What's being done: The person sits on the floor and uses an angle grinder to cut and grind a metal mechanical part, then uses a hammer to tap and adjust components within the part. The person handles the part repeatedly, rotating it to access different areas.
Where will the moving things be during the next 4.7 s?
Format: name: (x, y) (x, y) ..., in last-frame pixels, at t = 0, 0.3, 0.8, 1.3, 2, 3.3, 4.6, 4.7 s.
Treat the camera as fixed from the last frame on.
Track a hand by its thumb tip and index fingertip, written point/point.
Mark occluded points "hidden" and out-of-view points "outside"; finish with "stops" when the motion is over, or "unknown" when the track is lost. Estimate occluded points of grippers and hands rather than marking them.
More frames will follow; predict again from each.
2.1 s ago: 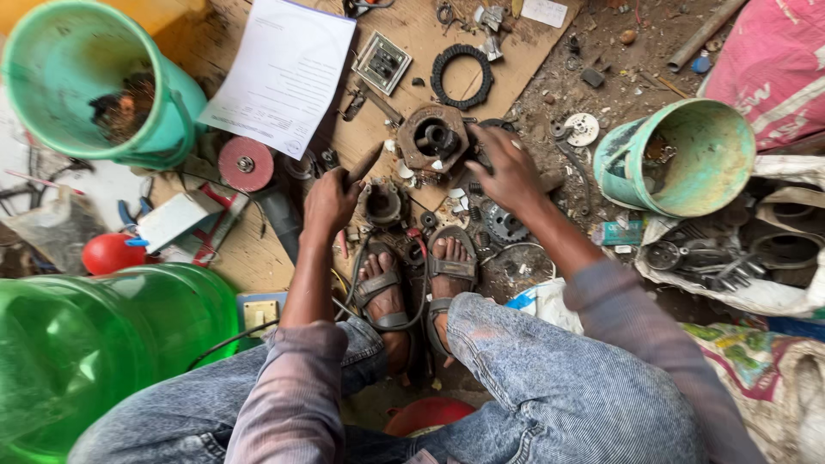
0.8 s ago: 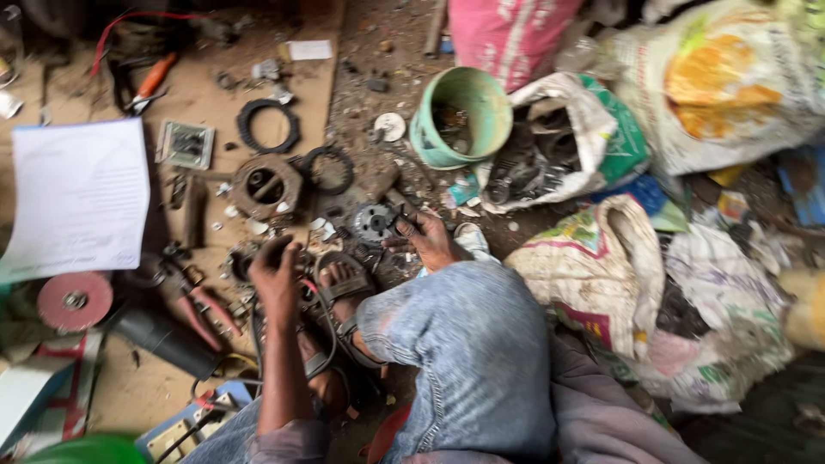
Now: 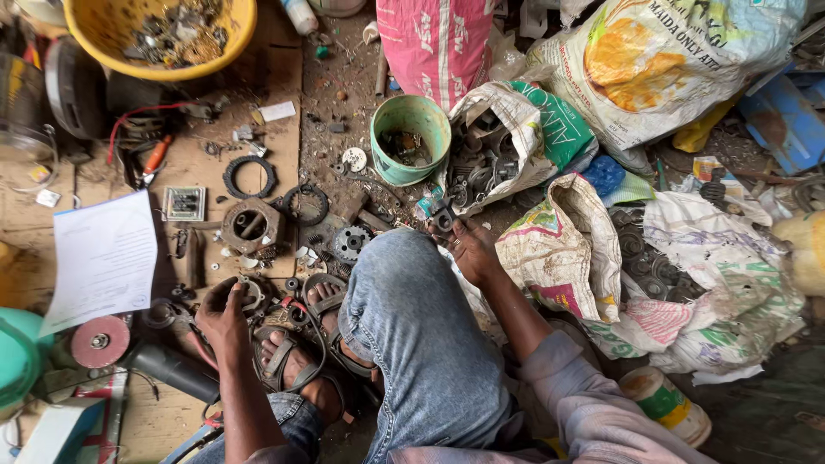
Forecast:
round metal clutch hub: (251, 295) (251, 295) (251, 295) (251, 295) (251, 295) (264, 344) (270, 367) (270, 362)
small dark metal bracket with hole: (441, 219) (451, 229) (432, 245) hidden hidden hidden hidden hidden
left hand: (239, 286)/(235, 281) (192, 302)/(182, 292) outside (131, 405)/(113, 393) outside (208, 426)/(136, 396) (216, 401)/(205, 377) (219, 401)/(208, 379)
right hand: (458, 224)/(451, 225) (473, 227)/(450, 221) (442, 246)/(434, 243) (509, 203)/(516, 197) (305, 197)/(296, 178) (230, 350)/(239, 331) (239, 351)/(230, 334) (244, 342)/(237, 323)

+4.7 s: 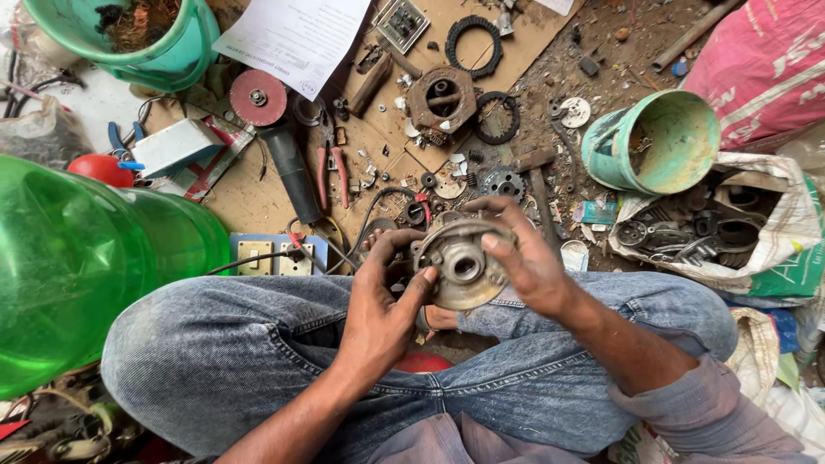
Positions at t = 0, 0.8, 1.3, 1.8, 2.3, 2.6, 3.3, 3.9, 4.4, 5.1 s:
angle grinder with red disc: (280, 142) (280, 142) (280, 142) (280, 142) (280, 142) (280, 142) (296, 147) (291, 90) (705, 153) (796, 164)
round metal clutch hub: (464, 264) (482, 122) (445, 92) (461, 104) stops
left hand: (435, 274)/(426, 241) (460, 341)/(449, 298) (444, 330)/(445, 271) (460, 341)/(462, 282) (476, 373)/(481, 310) (311, 321)/(301, 238) (331, 181)/(292, 174) (341, 165)/(289, 117) (570, 286)/(515, 145) (624, 282)/(636, 186)
right hand: (485, 240)/(469, 208) (498, 102)/(500, 88) (457, 73)/(460, 61) (535, 105)/(535, 102) (484, 191)/(524, 170) (502, 171)/(532, 162) (481, 157)/(485, 144) (383, 198)/(375, 130) (646, 216)/(637, 143) (736, 203)/(730, 166)

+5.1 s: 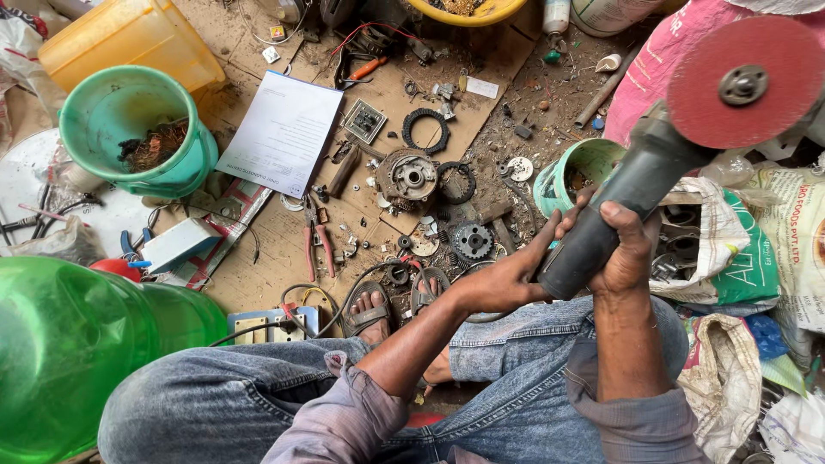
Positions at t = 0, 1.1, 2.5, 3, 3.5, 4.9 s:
angle grinder with red disc: (648, 174) (518, 191) (465, 166) stops
round metal clutch hub: (414, 177) (432, 171) (430, 164) stops
left hand: (555, 295)/(550, 211) (428, 186)/(416, 185) (431, 177)/(424, 176) stops
right hand: (608, 210)/(605, 183) (502, 220)/(520, 197) (466, 197)/(487, 163) stops

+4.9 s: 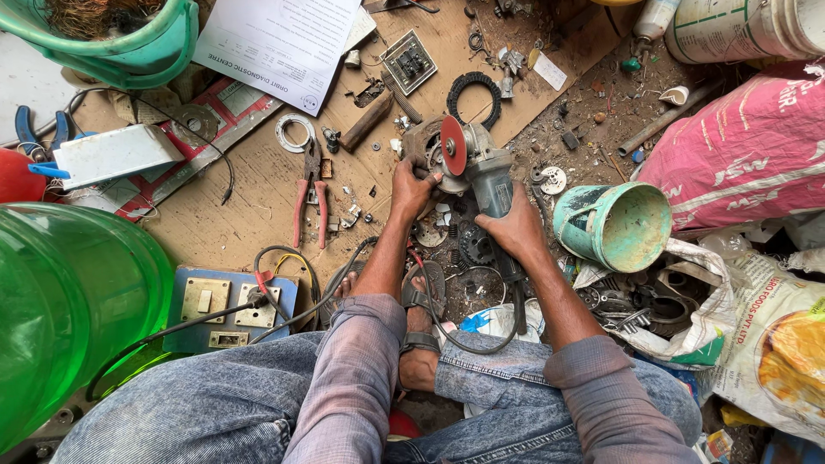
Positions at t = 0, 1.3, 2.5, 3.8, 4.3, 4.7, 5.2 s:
angle grinder with red disc: (491, 187) (491, 184) (492, 184) (492, 184) (491, 183) (510, 170) (530, 190)
right hand: (479, 220)/(508, 187) (479, 218)/(510, 183) (483, 218)/(513, 184) (481, 218)/(510, 187) (481, 217)/(506, 189) (493, 207)/(514, 179) (513, 223)/(536, 197)

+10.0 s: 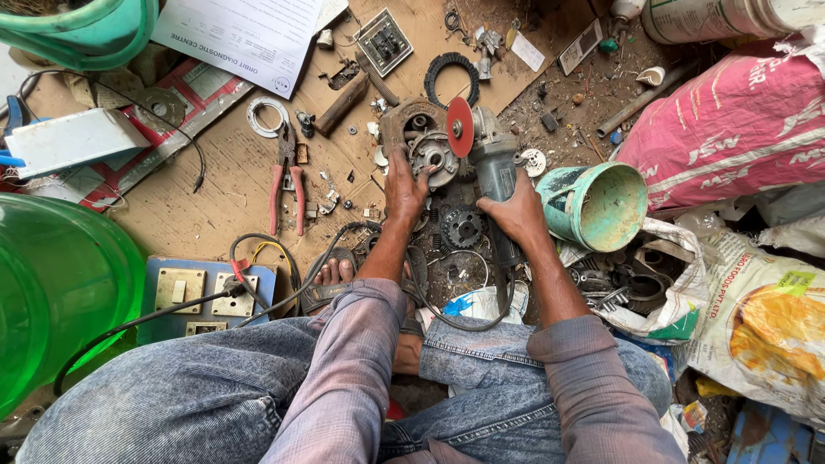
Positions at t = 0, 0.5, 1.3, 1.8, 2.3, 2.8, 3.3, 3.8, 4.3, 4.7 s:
angle grinder with red disc: (495, 171) (492, 172) (492, 172) (491, 172) (489, 172) (490, 171) (490, 171) (490, 171) (488, 171) (529, 160)
left hand: (431, 168)/(403, 147) (431, 163)/(403, 148) (430, 164)/(406, 150) (430, 163)/(405, 148) (426, 164)/(402, 145) (420, 171)/(398, 144) (415, 169)/(398, 141) (422, 159)/(389, 133) (417, 164)/(395, 142) (432, 165)/(403, 147)
right hand: (481, 205)/(507, 178) (481, 209)/(507, 178) (478, 206)/(505, 176) (477, 205)/(503, 175) (477, 204)/(503, 175) (476, 202)/(501, 174) (477, 204)/(500, 175) (477, 202)/(499, 176) (475, 200)/(499, 176) (505, 191)/(525, 171)

